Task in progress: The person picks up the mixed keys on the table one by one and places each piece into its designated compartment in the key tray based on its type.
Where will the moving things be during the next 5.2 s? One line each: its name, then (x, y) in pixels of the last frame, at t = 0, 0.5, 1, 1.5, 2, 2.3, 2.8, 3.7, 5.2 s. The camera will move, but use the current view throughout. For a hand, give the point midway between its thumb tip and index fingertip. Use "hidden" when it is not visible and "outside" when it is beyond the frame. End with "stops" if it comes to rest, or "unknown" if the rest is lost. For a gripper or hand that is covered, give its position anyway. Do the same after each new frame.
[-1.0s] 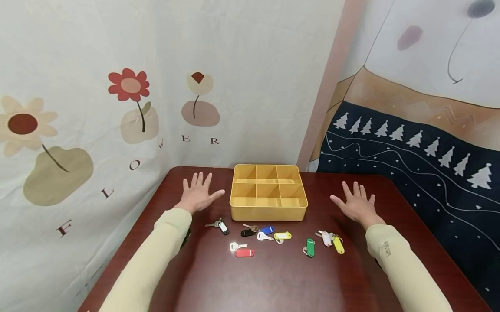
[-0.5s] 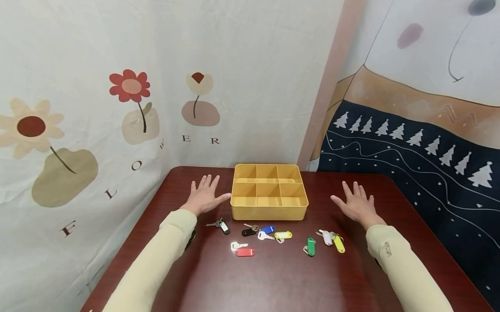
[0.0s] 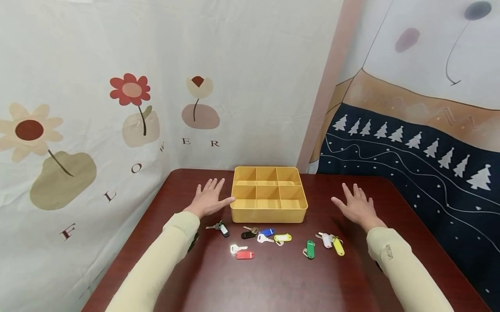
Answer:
right hand: (332, 192) (330, 193) (326, 194) (317, 196) (315, 202) (316, 207) (320, 212) (333, 235) (334, 232)

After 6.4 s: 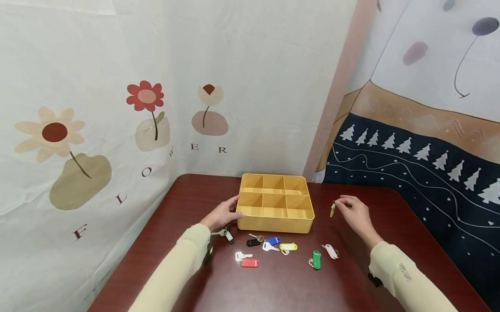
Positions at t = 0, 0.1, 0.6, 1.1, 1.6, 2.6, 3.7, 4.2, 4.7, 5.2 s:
key with yellow tag: (333, 210) (331, 206) (319, 195) (310, 185) (304, 179) hidden hidden hidden hidden hidden
right hand: (330, 202) (328, 199) (316, 188) (308, 178) (301, 173) (303, 173) (308, 189) (307, 200) (300, 215) (287, 236)

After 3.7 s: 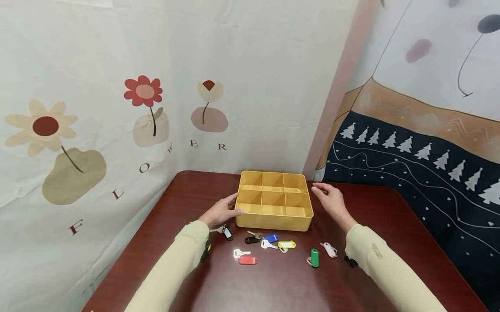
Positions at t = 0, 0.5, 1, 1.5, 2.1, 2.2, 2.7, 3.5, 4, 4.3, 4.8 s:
key with yellow tag and white label: (287, 245) (287, 245) (287, 245) (287, 245) (285, 244) (285, 244) (286, 245) (287, 241) (287, 237) (287, 236) (297, 209)
right hand: (307, 187) (306, 198) (299, 213) (286, 234) (277, 244) (277, 244) (275, 246) (277, 245) (281, 237) (283, 229) (291, 205)

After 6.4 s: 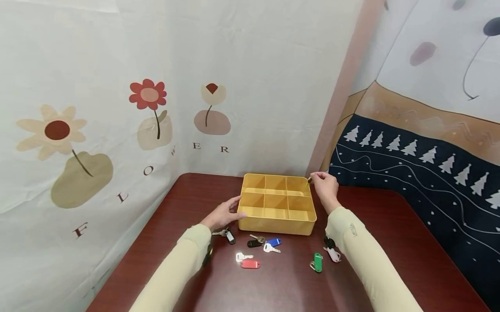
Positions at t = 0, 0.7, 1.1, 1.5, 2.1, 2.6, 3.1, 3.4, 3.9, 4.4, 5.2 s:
key with white tag: (333, 255) (333, 255) (333, 255) (333, 255) (333, 255) (333, 255) (333, 255) (333, 255) (333, 255) (332, 254) (333, 245)
right hand: (306, 175) (300, 173) (301, 171) (310, 176) (323, 189) (329, 206) (330, 223) (335, 233) (333, 249) (330, 257) (328, 251)

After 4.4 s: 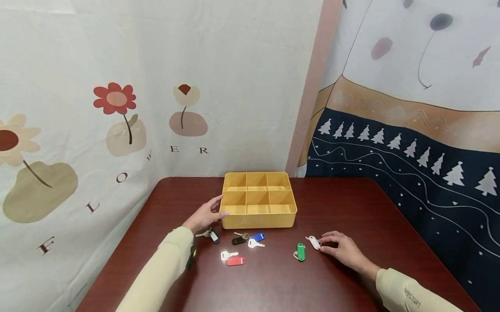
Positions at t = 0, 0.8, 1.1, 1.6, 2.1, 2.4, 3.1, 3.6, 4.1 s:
key with white tag: (314, 243) (315, 234) (315, 229) (316, 220) (312, 208) (308, 200) (291, 182) (278, 178) (267, 176)
right hand: (313, 246) (310, 240) (310, 234) (312, 217) (309, 202) (304, 194) (286, 178) (273, 173) (261, 169)

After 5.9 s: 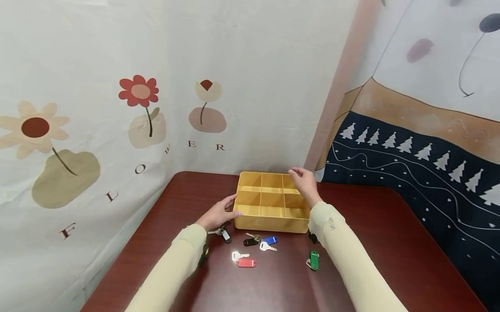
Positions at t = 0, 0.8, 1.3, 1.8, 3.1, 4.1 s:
right hand: (284, 170) (301, 181) (319, 198) (323, 215) (311, 249) (305, 267)

